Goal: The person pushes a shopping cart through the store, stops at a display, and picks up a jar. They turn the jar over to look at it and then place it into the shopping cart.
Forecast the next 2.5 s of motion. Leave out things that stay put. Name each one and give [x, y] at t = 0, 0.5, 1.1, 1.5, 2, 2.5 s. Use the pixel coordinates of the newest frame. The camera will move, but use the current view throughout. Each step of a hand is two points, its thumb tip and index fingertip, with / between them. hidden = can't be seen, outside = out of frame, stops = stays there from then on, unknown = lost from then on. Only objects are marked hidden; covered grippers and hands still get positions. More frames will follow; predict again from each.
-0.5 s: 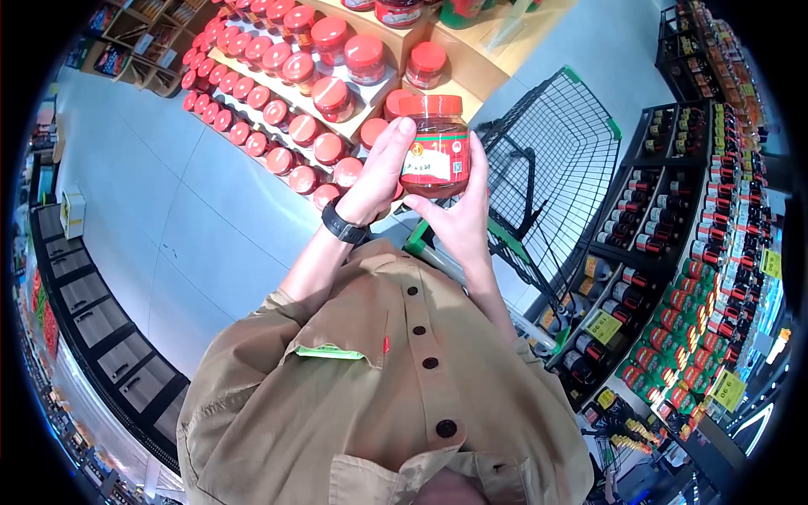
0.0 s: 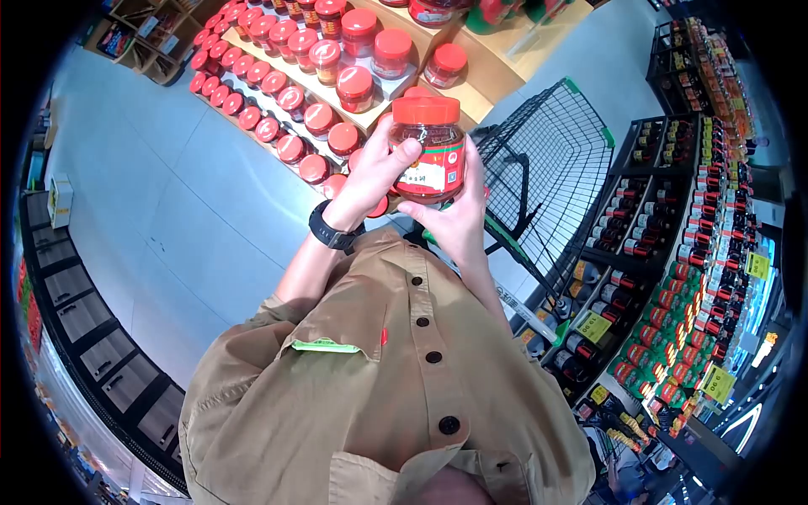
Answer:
red-lidded jar of chili paste: [427, 150] [415, 163] [425, 189] [397, 165] [407, 165] [406, 164]
left hand: [415, 138]/[420, 109] [426, 216]/[405, 126] [429, 233]/[425, 143] [368, 178]/[392, 130] [376, 155]/[402, 135] [373, 152]/[404, 136]
right hand: [398, 206]/[460, 136] [384, 202]/[442, 141] [405, 197]/[453, 155] [382, 228]/[442, 151] [384, 215]/[445, 151] [384, 220]/[445, 150]

